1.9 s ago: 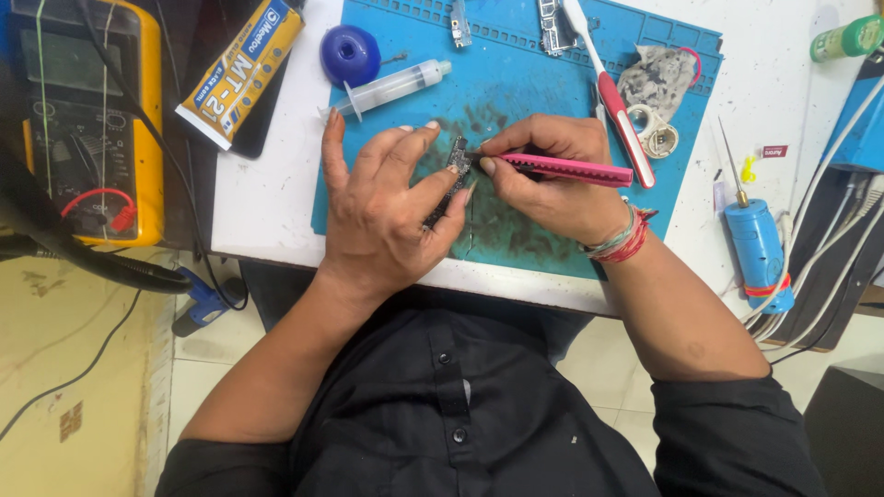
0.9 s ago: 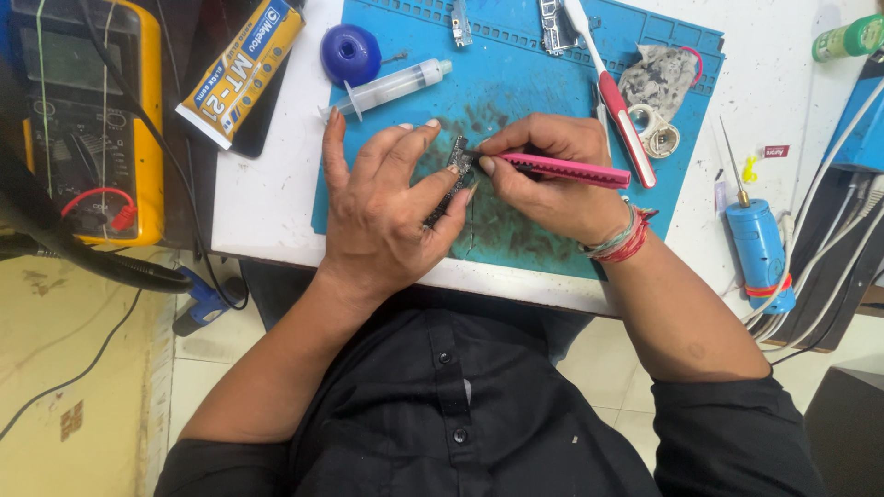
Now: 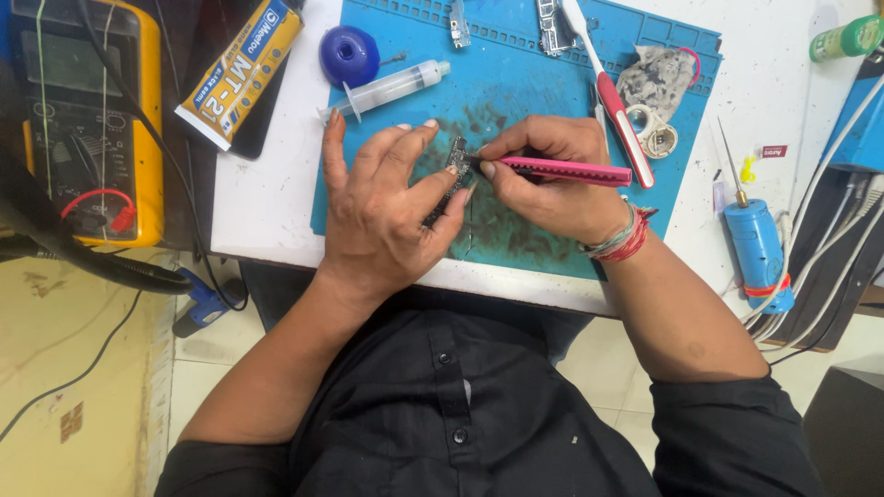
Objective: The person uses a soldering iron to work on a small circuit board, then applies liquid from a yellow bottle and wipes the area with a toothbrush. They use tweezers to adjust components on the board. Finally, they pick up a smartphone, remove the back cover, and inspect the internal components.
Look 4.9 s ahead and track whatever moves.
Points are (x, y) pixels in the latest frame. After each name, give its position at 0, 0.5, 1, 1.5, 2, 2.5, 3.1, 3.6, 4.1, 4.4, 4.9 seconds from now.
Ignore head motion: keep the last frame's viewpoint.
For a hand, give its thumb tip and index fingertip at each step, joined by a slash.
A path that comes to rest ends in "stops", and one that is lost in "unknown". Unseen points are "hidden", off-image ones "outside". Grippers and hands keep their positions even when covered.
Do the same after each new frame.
pink utility knife: (555, 168) (558, 167) (561, 164) (577, 151) (580, 150) (572, 164) (564, 163) (561, 152) (558, 159) stops
small circuit board: (446, 182) (447, 181) (447, 181) (450, 182) (439, 169) (442, 157) (442, 156) (439, 146) (443, 149) stops
left hand: (463, 195)/(450, 174) (464, 194)/(449, 175) (463, 194)/(449, 176) (467, 196)/(444, 171) (443, 201)/(453, 161) (454, 194)/(450, 163) (453, 190)/(451, 159) (453, 184)/(449, 148) (456, 189)/(451, 153) stops
right hand: (489, 165)/(491, 153) (492, 167)/(494, 154) (493, 163)/(494, 152) (505, 142)/(509, 128) (504, 158)/(511, 142) (497, 172)/(504, 161) (495, 171)/(498, 159) (498, 162)/(500, 149) (498, 168)/(500, 155) stops

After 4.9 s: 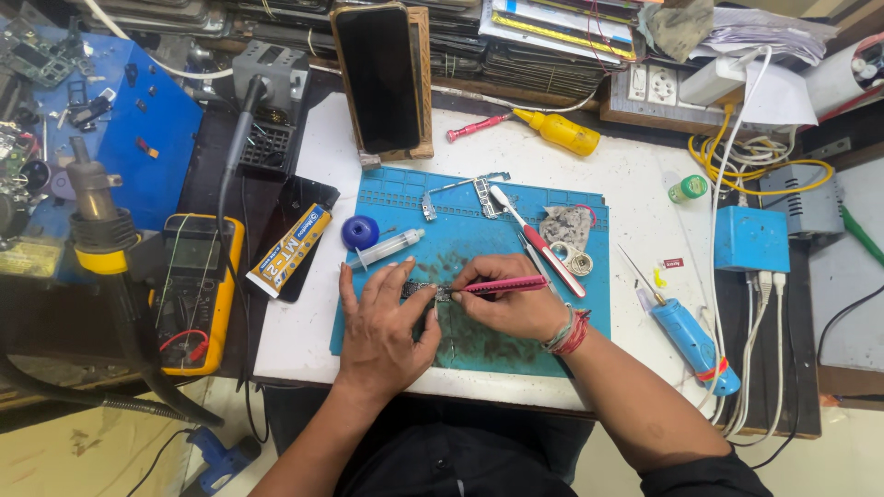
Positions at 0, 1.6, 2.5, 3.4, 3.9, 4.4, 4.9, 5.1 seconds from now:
pink utility knife: (500, 286) (470, 202) stops
small circuit board: (424, 291) (408, 294) (373, 282) stops
green smartphone: hidden hidden (431, 244) (415, 290) (411, 296) (419, 293) stops
left hand: (434, 315)/(430, 288) (419, 327)/(416, 300) (416, 299)/(409, 260) (362, 268)/(438, 257) (359, 270)/(438, 255) (366, 270)/(447, 261) (369, 271)/(440, 264) (370, 271)/(440, 267)

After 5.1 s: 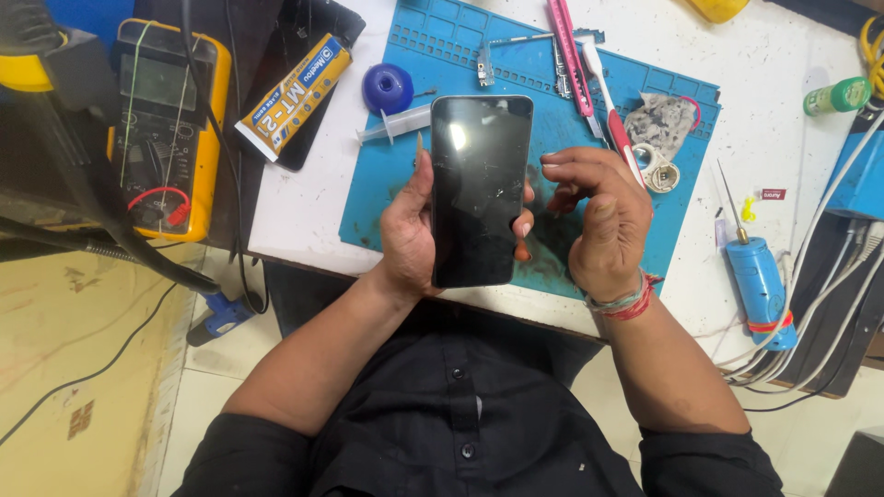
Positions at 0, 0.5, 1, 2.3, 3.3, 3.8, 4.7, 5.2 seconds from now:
left hand: (413, 147)/(511, 157) (415, 147)/(513, 158) (414, 148)/(513, 159) (417, 153)/(513, 164) (420, 152)/(514, 167) (420, 155)/(521, 162) stops

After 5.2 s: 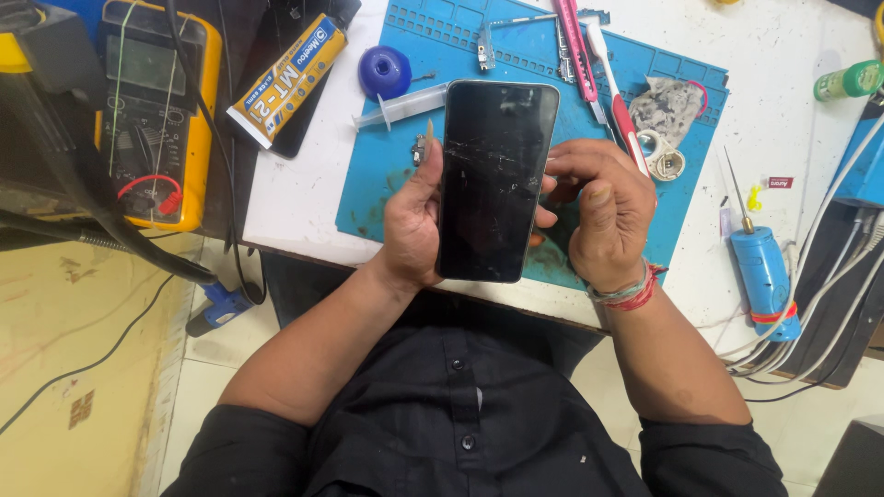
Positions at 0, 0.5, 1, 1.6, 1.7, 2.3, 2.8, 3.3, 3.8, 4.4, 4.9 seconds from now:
green smartphone: (495, 181) (484, 170) (487, 163) (479, 169) (477, 166) (479, 165) (480, 167) (468, 171) (455, 173) (462, 176) (439, 183)
pale green phone back cover: hidden hidden (495, 163) (488, 169) (487, 167) (504, 175) (504, 174) (475, 169) (461, 168) (468, 174) (445, 178)
left hand: (422, 139)/(528, 151) (416, 134)/(506, 135) (509, 211)/(490, 116) (501, 221)/(484, 118) (503, 222)/(480, 117) (520, 235)/(473, 116) (517, 238)/(468, 121) (517, 234)/(463, 126) (501, 227)/(455, 127) (509, 240)/(463, 138) (478, 226)/(450, 124)
right hand: (604, 185)/(553, 164) (553, 194)/(538, 211) (502, 254)/(506, 203) (515, 256)/(505, 183) (514, 256)/(505, 182) (525, 256)/(529, 172) (528, 252)/(527, 192) (525, 254)/(514, 207) (518, 263)/(512, 195) (521, 269)/(504, 230) (510, 273)/(509, 244)

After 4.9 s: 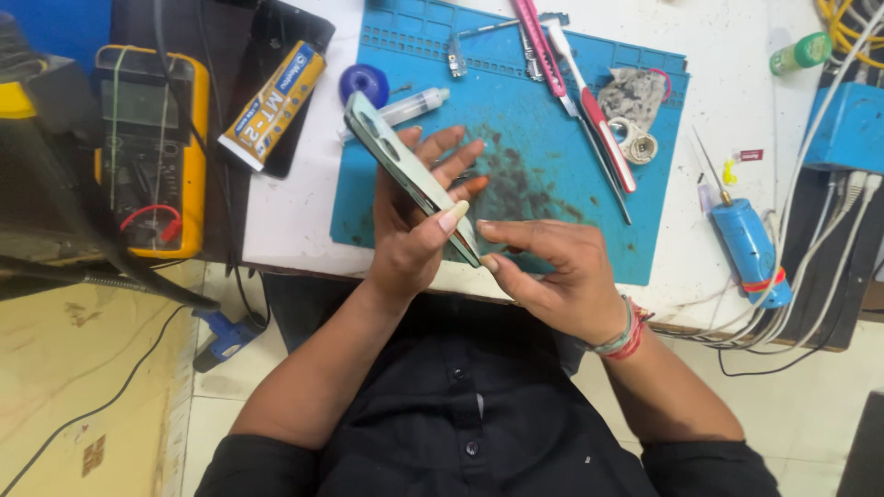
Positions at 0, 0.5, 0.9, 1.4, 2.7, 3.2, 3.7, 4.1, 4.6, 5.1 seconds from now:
green smartphone: (413, 181) (429, 181) (476, 203) (490, 215) (489, 221) (490, 219) (457, 200) (452, 206) (461, 196) (459, 192)
pale green phone back cover: (418, 175) (435, 181) (480, 204) (494, 216) (493, 222) (494, 219) (474, 199) (476, 193) (518, 143) (514, 143)
left hand: (454, 217)/(419, 126) (446, 215)/(450, 132) (471, 227)/(511, 183) (494, 228)/(514, 214) (492, 238)/(517, 216) (486, 233)/(519, 207) (456, 217)/(513, 179) (440, 220)/(505, 164) (418, 191)/(506, 183) (408, 191)/(507, 188)
right hand: (490, 260)/(485, 231) (466, 287)/(469, 253) (460, 300)/(459, 282) (477, 279)/(461, 280) (466, 309)/(445, 301) (484, 320)/(464, 304) (470, 309)/(483, 273) (526, 241)/(522, 220) (550, 155)/(571, 154) (540, 162)/(571, 149)

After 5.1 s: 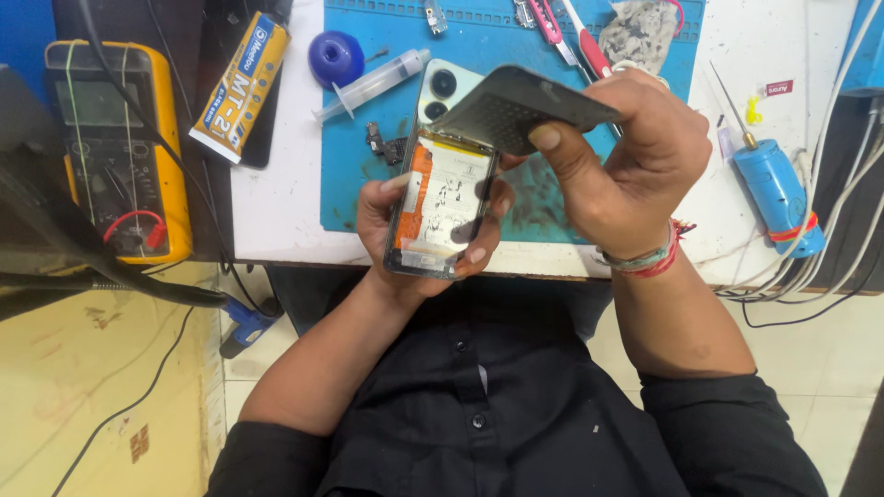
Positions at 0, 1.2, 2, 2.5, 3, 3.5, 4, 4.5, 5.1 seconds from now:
green smartphone: (443, 171) (453, 173) (478, 178) (501, 200) (513, 213) (515, 216) (514, 222) (506, 212) (516, 230)
pale green phone back cover: (500, 110) (499, 140) (488, 188) (507, 214) (517, 228) (519, 228) (516, 235) (506, 221) (512, 247)
left hand: (385, 176)/(499, 162) (389, 177)/(504, 154) (479, 187)/(509, 154) (513, 228)/(525, 197) (515, 225)/(522, 191) (512, 220)/(521, 182) (512, 224)/(521, 181) (510, 228)/(518, 193) (515, 224)/(523, 195)
right hand: (532, 130)/(569, 111) (530, 158)/(564, 134) (545, 179)/(547, 162) (538, 154)/(553, 190) (542, 155)/(563, 190) (552, 149)/(573, 189) (557, 151)/(576, 191) (546, 156)/(553, 185) (540, 167)/(558, 196)

